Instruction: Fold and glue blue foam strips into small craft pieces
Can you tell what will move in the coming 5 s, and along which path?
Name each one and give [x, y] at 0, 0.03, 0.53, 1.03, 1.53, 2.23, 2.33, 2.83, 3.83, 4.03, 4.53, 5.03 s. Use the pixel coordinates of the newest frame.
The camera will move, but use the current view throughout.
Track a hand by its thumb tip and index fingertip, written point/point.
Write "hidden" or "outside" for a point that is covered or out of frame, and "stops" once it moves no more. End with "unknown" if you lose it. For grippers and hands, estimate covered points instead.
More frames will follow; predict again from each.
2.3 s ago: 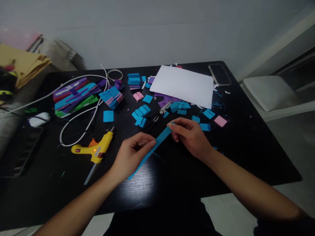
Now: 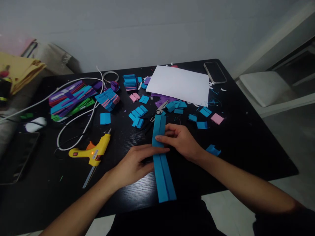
long blue strip: [161, 157] [161, 157] [159, 142] [121, 132] [149, 147] [144, 134] [147, 135] [150, 138] [148, 135] [149, 134] stops
left hand: [158, 160]/[169, 150] [158, 159]/[169, 151] [161, 156]/[164, 160] [131, 134]/[140, 137] [154, 144]/[150, 147] [151, 140]/[149, 144] [151, 142]/[151, 147] [145, 139]/[144, 135] [135, 132]/[132, 132] [135, 132]/[133, 131] stops
right hand: [155, 140]/[158, 135] [155, 140]/[158, 136] [160, 129]/[163, 129] [158, 133]/[155, 131] [149, 151]/[153, 149] [151, 155]/[148, 154] [151, 151]/[151, 150] [152, 146]/[153, 144] [159, 136]/[163, 130] [159, 134]/[164, 129] [161, 130]/[163, 127] [161, 130]/[164, 128]

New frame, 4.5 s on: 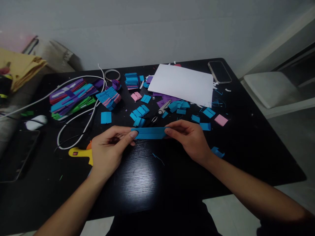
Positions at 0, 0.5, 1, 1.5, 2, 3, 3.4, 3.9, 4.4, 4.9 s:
long blue strip: [150, 133] [150, 133] [151, 130] [153, 130] [155, 130] [155, 130] [157, 150] [155, 152] [155, 156] [155, 164]
left hand: [136, 132]/[134, 131] [136, 131]/[135, 130] [137, 132]/[136, 133] [141, 132]/[139, 137] [143, 133]/[141, 138] [142, 134]/[141, 138] [159, 156]/[157, 156] [161, 158]/[157, 165] [160, 154]/[156, 159] [153, 145]/[151, 148]
right hand: [163, 131]/[165, 127] [163, 131]/[166, 129] [164, 130]/[167, 126] [164, 136]/[164, 125] [170, 129]/[165, 124] [166, 124]/[165, 129] [160, 134]/[161, 138] [157, 136]/[158, 141] [157, 140]/[158, 144] [155, 147]/[156, 148]

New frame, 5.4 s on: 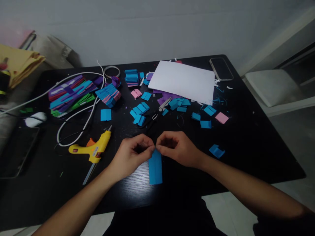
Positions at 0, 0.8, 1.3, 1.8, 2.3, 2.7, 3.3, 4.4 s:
long blue strip: [155, 166] [160, 153] [157, 161] [154, 153] [153, 156] [152, 157] [153, 155] [150, 153]
small pink folded piece: [136, 94] [136, 94] [136, 94] [136, 94] [136, 94] [136, 101] [134, 115] [148, 141]
yellow hot glue gun: [94, 148] [94, 148] [94, 148] [95, 147] [99, 136] stops
left hand: [154, 146]/[153, 149] [146, 137]/[144, 141] [152, 141]/[151, 144] [99, 159]/[93, 165] [107, 137]/[99, 147] [138, 95]/[138, 92] [139, 122]/[136, 107] [148, 139]/[145, 137]
right hand: [156, 149]/[157, 148] [159, 137]/[161, 139] [153, 143]/[157, 144] [156, 136]/[158, 137] [155, 139]/[156, 137] [155, 145]/[156, 138] [157, 142]/[157, 136] [155, 141]/[153, 136]

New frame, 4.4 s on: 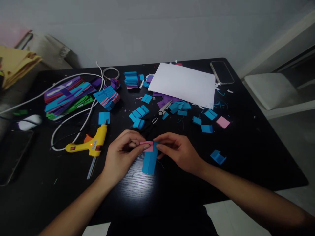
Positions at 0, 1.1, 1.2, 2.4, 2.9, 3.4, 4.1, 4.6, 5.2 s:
long blue strip: [150, 159] [151, 162] [152, 162] [152, 162] [152, 163] [152, 165] [153, 167] [155, 163] [154, 156]
left hand: [147, 144]/[144, 143] [150, 149]/[148, 146] [150, 149]/[148, 146] [148, 147]/[149, 144] [148, 147]/[149, 143] [149, 148]/[149, 145] [147, 142]/[146, 142] [148, 144]/[146, 145] [149, 146]/[146, 150]
right hand: [155, 147]/[153, 142] [154, 150]/[153, 143] [155, 151]/[154, 144] [155, 150]/[154, 143] [156, 149]/[155, 143] [155, 150]/[154, 143] [155, 158]/[150, 154] [152, 156]/[150, 153] [151, 157]/[155, 139]

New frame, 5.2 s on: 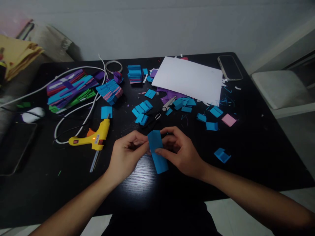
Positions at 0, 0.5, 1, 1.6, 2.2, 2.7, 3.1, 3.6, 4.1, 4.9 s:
small pink folded piece: hidden hidden hidden hidden [155, 140] [151, 136] [137, 126] stops
left hand: [153, 142]/[149, 146] [155, 147]/[152, 144] [156, 146]/[153, 140] [156, 147]/[154, 135] [150, 140]/[154, 137] [143, 135]/[145, 131] [139, 133]/[142, 130] [155, 146]/[153, 150] [154, 148]/[151, 153] [156, 145]/[152, 153]
right hand: [154, 152]/[159, 134] [156, 150]/[159, 136] [156, 147]/[159, 134] [160, 144]/[159, 135] [159, 151]/[159, 142] [160, 150]/[160, 146] [158, 150]/[164, 140] [157, 149]/[161, 131] [156, 155]/[158, 139] [157, 148]/[158, 150]

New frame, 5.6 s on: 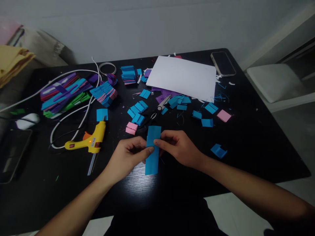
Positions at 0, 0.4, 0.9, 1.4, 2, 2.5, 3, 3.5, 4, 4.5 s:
long blue strip: [153, 150] [151, 150] [153, 154] [155, 150] [152, 138] [150, 137] [152, 138] [154, 136] [154, 135] [154, 139]
left hand: [154, 148]/[150, 154] [153, 148]/[151, 154] [148, 152]/[147, 156] [141, 146]/[146, 141] [150, 145]/[149, 141] [150, 142]/[149, 145] [150, 141]/[150, 146] [154, 149]/[151, 155] [153, 149]/[151, 157] [152, 147]/[150, 152]
right hand: [151, 146]/[155, 147] [150, 152]/[154, 152] [151, 155]/[157, 154] [153, 147]/[159, 150] [154, 147]/[154, 143] [153, 148]/[153, 142] [151, 153]/[152, 146] [153, 150]/[156, 144] stops

